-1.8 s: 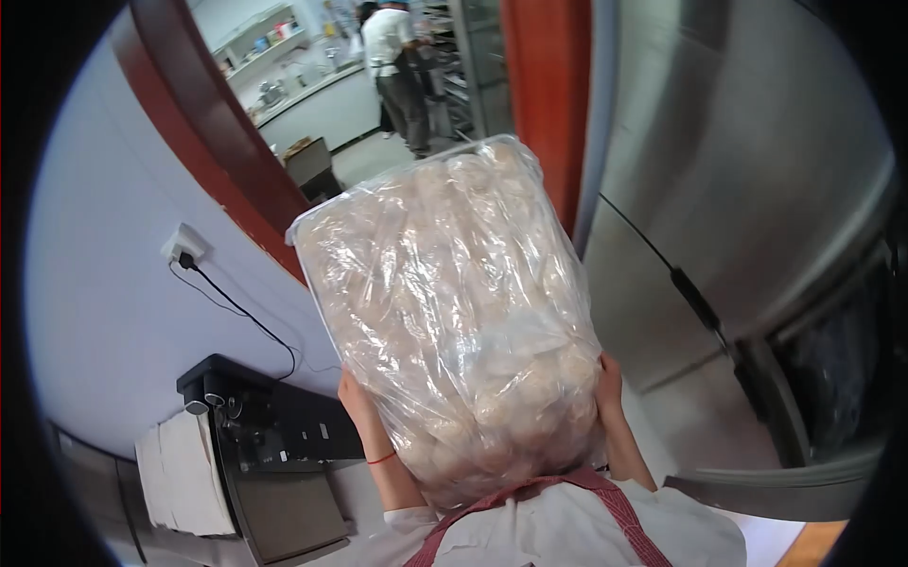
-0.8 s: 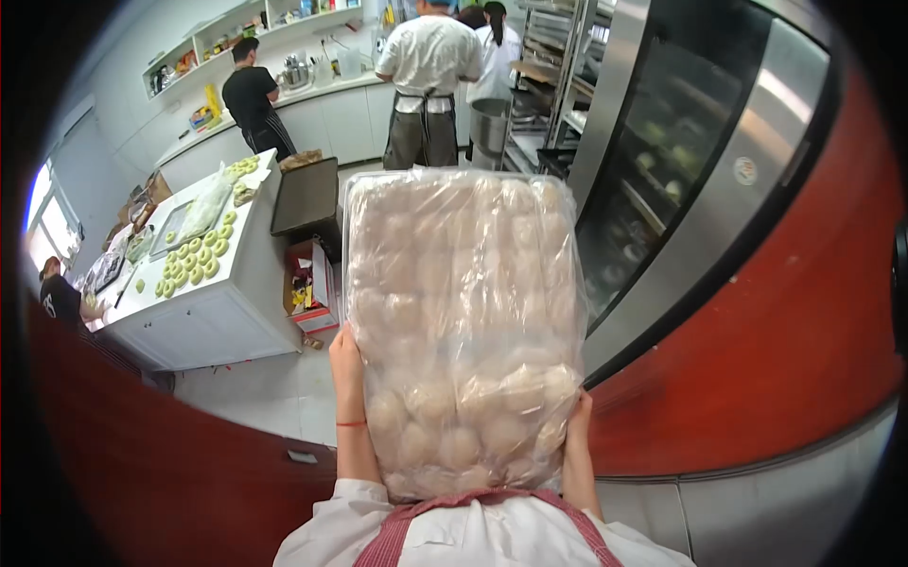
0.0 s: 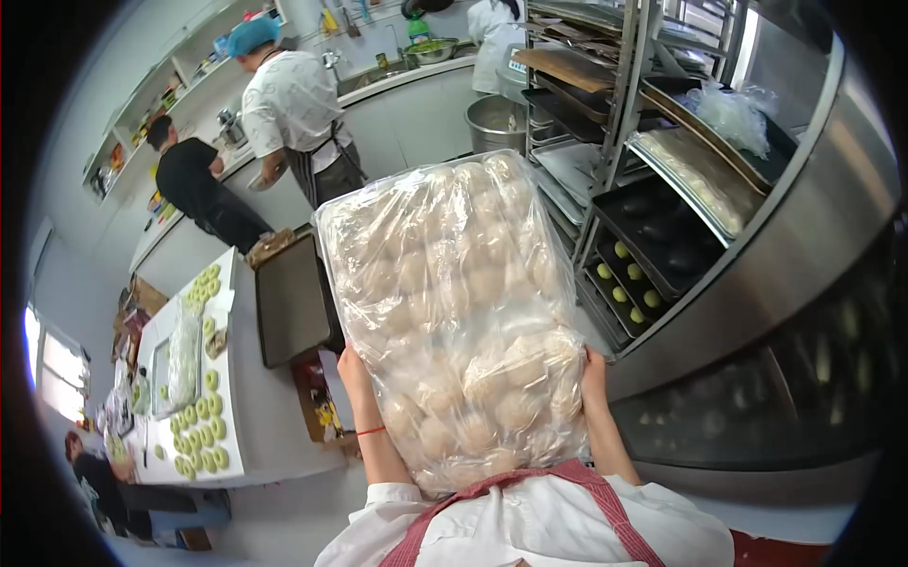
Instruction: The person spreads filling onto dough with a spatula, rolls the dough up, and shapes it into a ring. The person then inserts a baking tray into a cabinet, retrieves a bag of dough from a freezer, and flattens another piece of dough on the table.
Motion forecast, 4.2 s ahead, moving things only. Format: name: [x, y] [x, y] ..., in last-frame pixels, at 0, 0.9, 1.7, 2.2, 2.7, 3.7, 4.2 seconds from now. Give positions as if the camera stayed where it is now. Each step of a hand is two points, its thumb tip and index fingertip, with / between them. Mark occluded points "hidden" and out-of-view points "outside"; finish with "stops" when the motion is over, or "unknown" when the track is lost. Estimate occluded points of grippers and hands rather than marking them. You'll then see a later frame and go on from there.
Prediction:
plastic-covered tray of pale dough balls: [454, 319] [516, 161] [528, 144] [550, 132] [557, 134] hidden hidden
left hand: [345, 337]/[363, 341] [472, 128]/[470, 141] [512, 114]/[511, 125] [500, 112]/[504, 126] [525, 106]/[534, 117] [390, 207]/[396, 219] [342, 181]/[350, 194]
right hand: [578, 345]/[572, 344] [563, 203]/[556, 213] [551, 169]/[546, 180] [566, 161]/[559, 166] [610, 159]/[610, 157] [459, 117]/[460, 121] [439, 126]/[440, 128]

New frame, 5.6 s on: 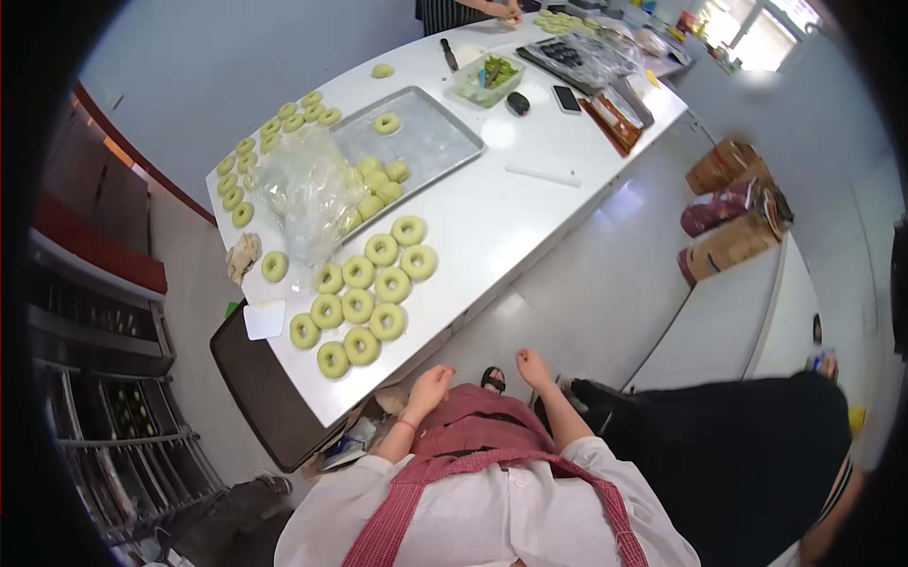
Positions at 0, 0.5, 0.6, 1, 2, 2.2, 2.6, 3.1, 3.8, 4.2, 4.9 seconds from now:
piece of green dough: [397, 172] [397, 172] [397, 172] [403, 171] [544, 215] [529, 223] [521, 223] stops
translucent white rolling pin: [543, 174] [543, 174] [543, 174] [543, 174] [543, 174] [543, 174] [543, 174] [543, 174] [556, 182] [555, 183] [533, 228]
left hand: [451, 373]/[452, 374] [431, 282]/[427, 257] [447, 256]/[439, 232] [461, 218]/[436, 198] [509, 202]/[497, 192] [539, 208]/[523, 195] [553, 205]/[534, 185] [513, 204]/[494, 194] [520, 203]/[503, 192] [475, 209]/[479, 197] [533, 255]/[506, 237]
right hand: [518, 353]/[519, 359] [517, 258]/[516, 256] [517, 244]/[519, 235] [416, 183]/[405, 165] [552, 213]/[538, 197] [577, 181]/[572, 178] [597, 182]/[593, 176] [637, 200]/[636, 196] [572, 201]/[566, 187] [573, 200]/[566, 187] [545, 240]/[534, 210]

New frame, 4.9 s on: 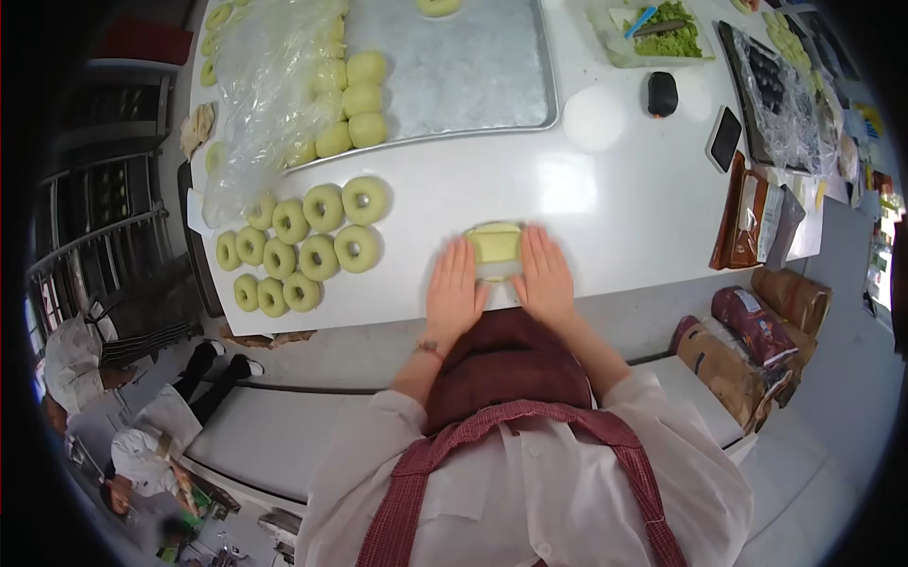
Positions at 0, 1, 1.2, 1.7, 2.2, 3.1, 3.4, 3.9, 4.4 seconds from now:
piece of green dough: [495, 248] [498, 214] [510, 274] [503, 252] [499, 249] [501, 230] [500, 240] [497, 238] [494, 247]
translucent white rolling pin: [497, 269] [494, 203] [508, 302] [501, 265] [508, 286] [493, 223] [486, 196] [499, 241] [489, 286]
left hand: [485, 281]/[467, 242] [477, 200]/[447, 161] [495, 291]/[475, 248] [487, 244]/[457, 205] [474, 308]/[482, 274] [462, 201]/[452, 163] [457, 146]/[448, 115] [471, 254]/[484, 235] [468, 257]/[466, 221]
right hand: [513, 274]/[529, 232] [516, 185]/[540, 145] [530, 287]/[544, 247] [522, 239]/[542, 198] [541, 296]/[538, 271] [520, 181]/[526, 143] [508, 144]/[508, 116] [522, 257]/[519, 236] [520, 264]/[526, 223]

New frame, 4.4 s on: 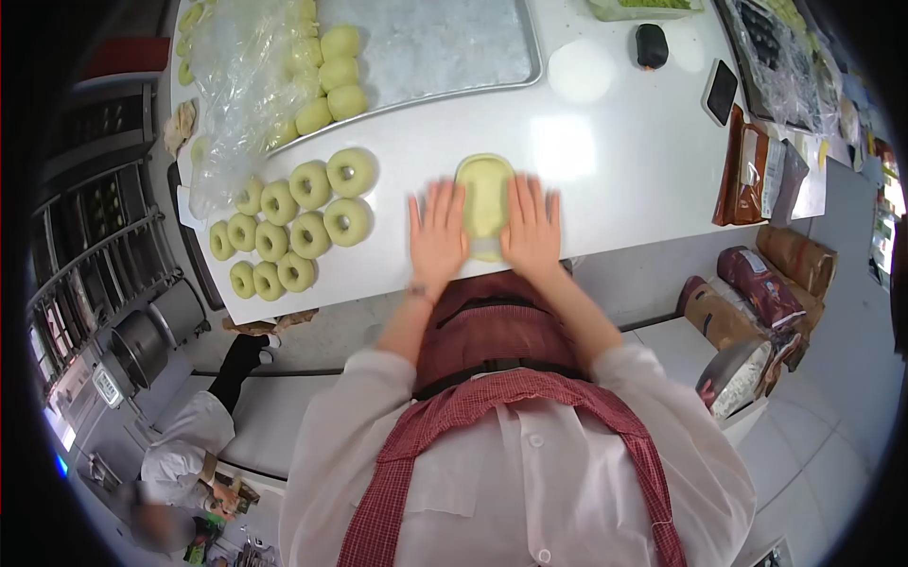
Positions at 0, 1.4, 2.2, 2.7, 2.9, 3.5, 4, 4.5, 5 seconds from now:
piece of green dough: [484, 206] [485, 196] [489, 205] [488, 198] [487, 195] [477, 184] [502, 186] [485, 191] [492, 181]
translucent white rolling pin: [484, 247] [484, 208] [498, 230] [482, 196] [480, 184] [467, 151] [471, 80] [497, 239] [502, 189]
left hand: [458, 217]/[453, 181] [450, 232]/[463, 205] [473, 210]/[444, 177] [457, 181]/[436, 145] [455, 173]/[430, 137] [435, 122]/[423, 88] [459, 87]/[455, 60] [478, 250]/[485, 222] [480, 185]/[481, 147]
right hand: [513, 222]/[516, 179] [517, 225]/[503, 205] [515, 196]/[525, 157] [494, 167]/[503, 124] [493, 152]/[502, 109] [484, 106]/[480, 65] [489, 73]/[486, 54] [520, 261]/[512, 232] [519, 183]/[533, 143]

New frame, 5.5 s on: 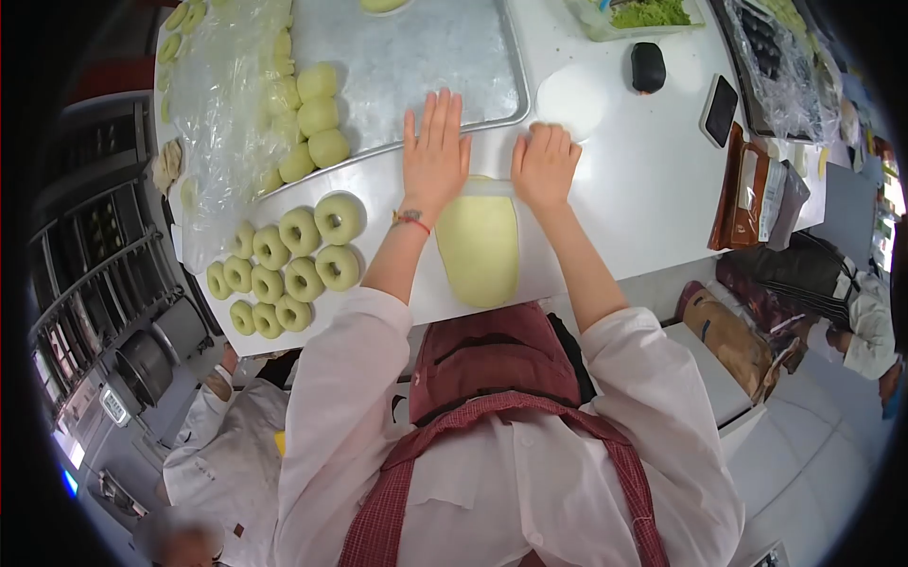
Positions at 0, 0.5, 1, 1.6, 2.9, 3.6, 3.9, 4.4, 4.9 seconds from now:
piece of green dough: [478, 244] [474, 259] [476, 254] [476, 246] [471, 243] [481, 247] [481, 247] [472, 246] [500, 350]
translucent white rolling pin: [488, 187] [479, 219] [480, 159] [479, 290] [466, 192] [446, 163] [448, 120] [411, 74] [411, 74]
left hand: [463, 138]/[460, 98] [459, 203]/[456, 167] [461, 193]/[453, 176] [453, 291]/[440, 262] [404, 149]/[374, 121] [473, 230]/[481, 195] [441, 225]/[419, 192] [435, 215]/[428, 209] [437, 387]/[431, 375]
right hand: [519, 141]/[533, 131] [506, 190]/[513, 183] [509, 186]/[498, 167] [497, 290]/[508, 257] [458, 126]/[460, 87] [473, 176]/[467, 156] [489, 158]/[476, 134] [472, 210]/[477, 199] [544, 359]/[542, 352]

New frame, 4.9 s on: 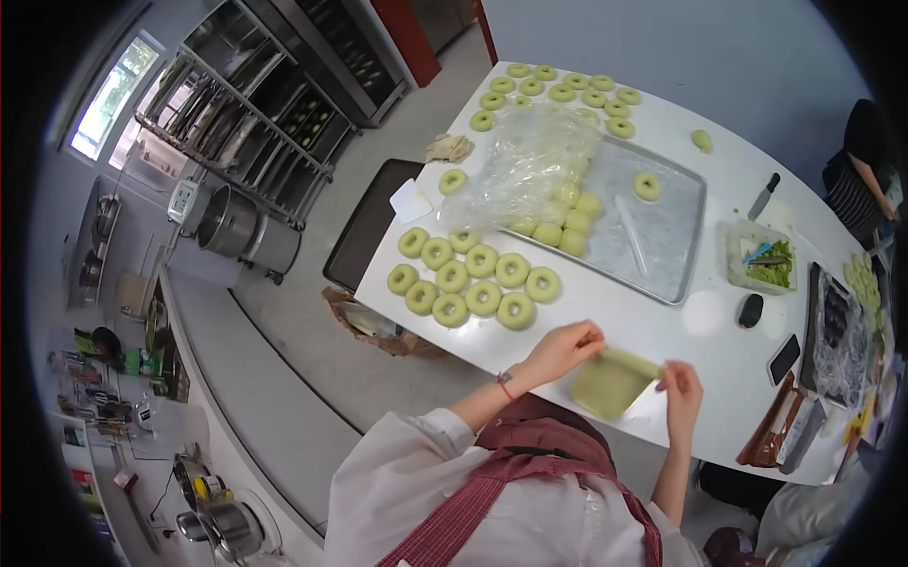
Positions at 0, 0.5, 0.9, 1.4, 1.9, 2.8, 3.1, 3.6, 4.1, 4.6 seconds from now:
piece of green dough: [614, 383] [604, 326] [602, 323] [599, 327] [602, 321] [627, 314] stops
blue-handled spatula: [756, 254] [756, 254] [756, 254] [756, 254] [756, 254] [756, 254] [756, 254] [750, 228] [801, 230] [807, 253]
dark metal filling knife: [769, 261] [769, 261] [769, 261] [769, 261] [769, 261] [769, 261] [769, 261] [769, 261] [772, 229] [760, 214]
left hand: [601, 347]/[598, 340] [573, 351]/[575, 347] [562, 374]/[575, 351] [547, 385]/[558, 364] [566, 381]/[573, 369] [662, 311]/[674, 280] [679, 283]/[680, 260] [718, 261]/[713, 259] [790, 215]/[789, 210] [790, 208]/[791, 197]
right hand: [665, 372]/[666, 367] [613, 371]/[615, 366] [598, 386]/[608, 364] [590, 402]/[602, 383] [580, 383]/[597, 357] [695, 348]/[697, 342] [795, 231]/[796, 238] [775, 214]/[769, 211] [821, 240]/[822, 238] [824, 253]/[824, 252]

